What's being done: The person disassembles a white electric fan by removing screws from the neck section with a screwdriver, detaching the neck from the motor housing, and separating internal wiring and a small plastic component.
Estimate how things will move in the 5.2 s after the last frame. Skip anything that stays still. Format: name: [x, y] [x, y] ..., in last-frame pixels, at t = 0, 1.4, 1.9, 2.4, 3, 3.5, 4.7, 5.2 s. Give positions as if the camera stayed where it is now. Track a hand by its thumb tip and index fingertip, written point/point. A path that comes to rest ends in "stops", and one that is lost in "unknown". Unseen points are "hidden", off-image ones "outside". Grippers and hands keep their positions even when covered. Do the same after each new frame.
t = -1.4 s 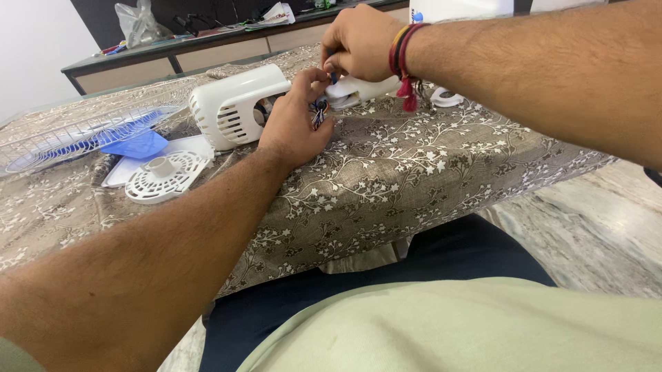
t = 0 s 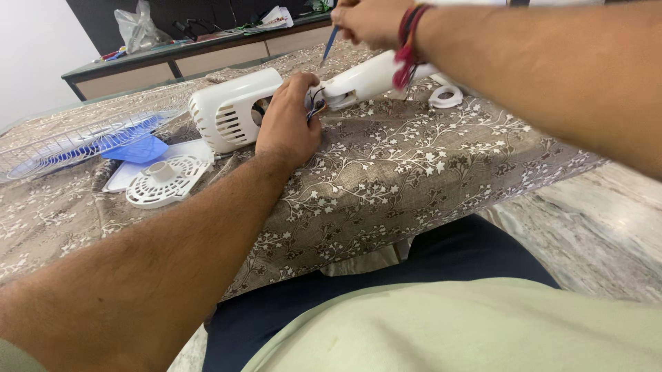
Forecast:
white fan motor housing: [236, 109] [231, 110] [228, 111] [229, 111] [253, 120] [251, 112] [259, 114] [224, 95]
white fan neck with base: [385, 70] [385, 70] [406, 59] [405, 58] [353, 46] [356, 47] [356, 48] [337, 58]
blue screwdriver: [330, 43] [326, 56] [375, 107] [377, 72] [366, 36] [361, 76] [333, 67] [331, 60]
left hand: [311, 121]/[314, 83] [315, 112]/[307, 94] [323, 126]/[325, 76] [315, 118]/[319, 78] [305, 60]/[307, 54] [291, 45]/[294, 58] [303, 49]/[308, 52] [327, 74]/[309, 52]
right hand: [329, 10]/[337, 26] [324, 36]/[324, 41] [383, 83]/[379, 87] [394, 56]/[391, 56] [399, 10]/[405, 20] [375, 53]/[380, 55] [348, 72]/[337, 67] [345, 60]/[341, 57]

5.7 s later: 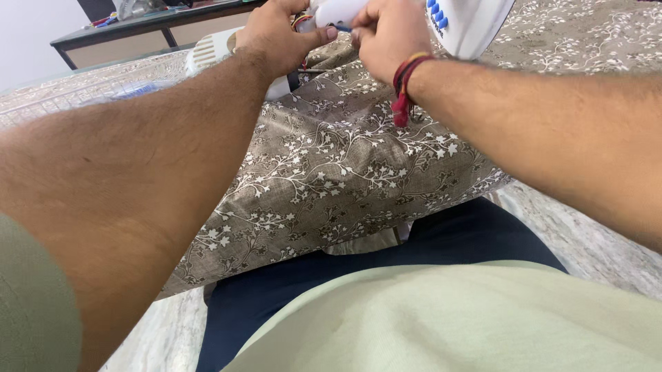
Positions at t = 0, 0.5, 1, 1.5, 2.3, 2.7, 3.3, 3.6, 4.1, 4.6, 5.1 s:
white fan motor housing: [219, 56] [219, 55] [220, 54] [230, 68] stops
white fan neck with base: [357, 6] [345, 3] outside [437, 4] [429, 7] [428, 7] [429, 8] [429, 4] [432, 2] stops
blue screwdriver: [344, 29] [346, 20] [351, 28] [358, 61] [353, 60] [356, 62] [387, 77] hidden hidden hidden hidden
left hand: [338, 39]/[314, 17] [335, 37]/[314, 11] [345, 41]/[317, 1] [347, 76]/[333, 28] [339, 75]/[329, 26] [342, 75]/[328, 28] [344, 78]/[332, 31] [344, 78]/[330, 33] [341, 77]/[331, 29] [337, 72]/[331, 29] [337, 64]/[335, 26]
right hand: [356, 33]/[352, 29] [354, 15]/[361, 13] [363, 25]/[364, 25] [371, 67]/[371, 63] [367, 64]/[361, 59] [379, 62]/[365, 58] [406, 76]/[397, 74] [375, 72]/[373, 71] [358, 43]/[356, 42] [349, 57]/[355, 43] [352, 62]/[354, 49]

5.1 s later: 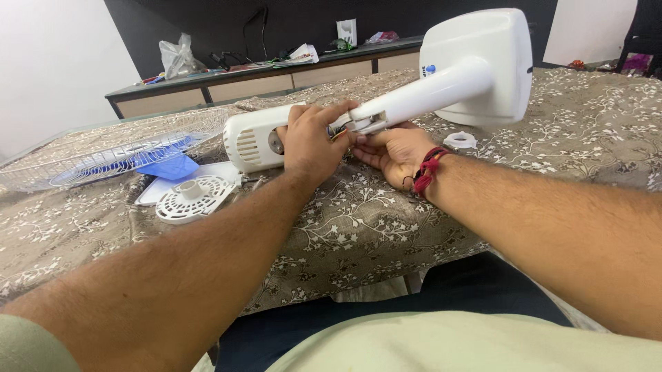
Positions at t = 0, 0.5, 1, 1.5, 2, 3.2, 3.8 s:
left hand: [354, 136]/[354, 107] [362, 141]/[354, 109] [364, 160]/[360, 112] [365, 145]/[358, 111] [365, 143]/[357, 112] [372, 141]/[352, 111] [372, 153]/[369, 111]
right hand: [367, 133]/[369, 122] [365, 134]/[367, 119] [372, 137]/[373, 123] [370, 138]/[370, 121] [372, 140]/[372, 122] [374, 136]/[377, 117] [392, 99]/[374, 117]

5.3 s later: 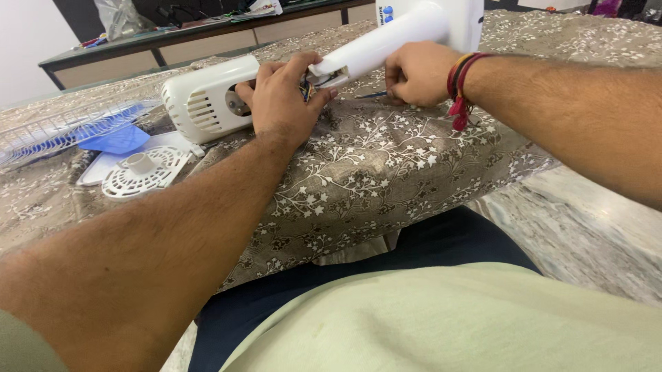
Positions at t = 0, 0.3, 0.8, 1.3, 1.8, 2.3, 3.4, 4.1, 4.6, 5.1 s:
white fan motor housing: [212, 99] [213, 103] [211, 101] [210, 99] [211, 99] [212, 99] [206, 100] [197, 100] [199, 83] [197, 78]
white fan neck with base: [398, 36] [385, 53] [372, 56] [384, 55] [383, 58] [346, 74] [396, 30] [361, 19] [354, 16] [364, 17]
blue screwdriver: [376, 95] [362, 37] [313, 42] [315, 53] [319, 53] [315, 59] [370, 104] [368, 19] [376, 13] [340, 69]
left hand: [331, 99]/[318, 63] [328, 110]/[321, 71] [326, 107]/[314, 70] [327, 108]/[314, 74] [328, 107]/[316, 74] [329, 110]/[315, 78] [316, 88]/[308, 50] [307, 56]/[290, 31] [309, 61]/[301, 33] [303, 49]/[299, 34]
right hand: [400, 90]/[396, 93] [366, 29]/[368, 29] [306, 24]/[309, 30] [305, 40]/[308, 32] [309, 35]/[310, 27] [308, 43]/[309, 40] [358, 87]/[352, 93] outside/[374, 2] outside [344, 61]/[336, 61]

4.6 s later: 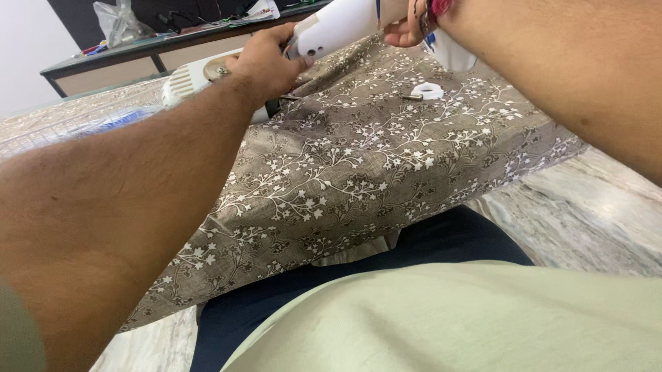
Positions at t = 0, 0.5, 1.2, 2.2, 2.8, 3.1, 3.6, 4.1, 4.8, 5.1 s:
white fan neck with base: [357, 16] [367, 16] [386, 10] [381, 17] [381, 17] [382, 15] [380, 16] [381, 18] [381, 18] [395, 24]
blue screwdriver: [379, 12] [344, 67] [322, 54] [314, 65] [320, 65] [319, 67] [313, 67] [318, 76] [340, 84] [376, 96]
left hand: [313, 60]/[305, 33] [307, 48]/[303, 34] [312, 47]/[311, 30] [310, 56]/[312, 38] [308, 53]/[309, 40] [307, 55]/[311, 36] [306, 53]/[308, 35] [306, 57]/[309, 39] [309, 57]/[309, 35] [318, 75]/[315, 43]
right hand: outside [347, 60]/[339, 60] [337, 62]/[327, 57] [315, 71]/[310, 71] [329, 77]/[324, 79] [315, 59]/[309, 64] [314, 71]/[309, 76] [312, 61]/[304, 69] [355, 86]/[347, 87] [380, 94]/[385, 83]

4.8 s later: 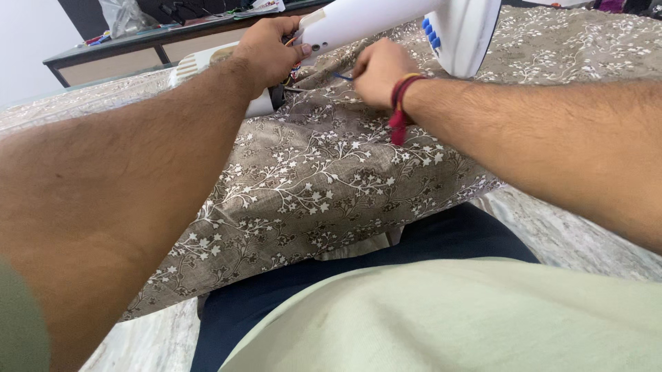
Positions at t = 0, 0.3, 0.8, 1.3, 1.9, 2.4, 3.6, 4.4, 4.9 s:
white fan motor housing: [207, 65] [213, 74] [216, 88] [215, 90] [216, 89] [221, 83] stops
white fan neck with base: [388, 10] [402, 16] [362, 41] [380, 36] [427, 47] [422, 49] [380, 54] [380, 46] [380, 37]
blue screwdriver: [344, 77] [380, 90] [394, 88] stops
small white plastic joint piece: hidden hidden hidden [315, 55] [327, 96] [321, 104] hidden hidden hidden
left hand: [313, 49]/[313, 26] [321, 67]/[319, 34] [308, 76]/[320, 45] [303, 70]/[306, 41] [316, 103]/[330, 88] [326, 118]/[312, 107] [275, 70]/[343, 83] [325, 79]/[354, 83] [322, 73]/[345, 75]
right hand: [359, 80]/[351, 81] [385, 89]/[389, 77] [359, 46]/[349, 14] [389, 62]/[366, 33] [426, 69]/[389, 51] [422, 81]/[387, 49] [378, 85]/[340, 55] [388, 84]/[352, 25] [382, 72]/[353, 39]

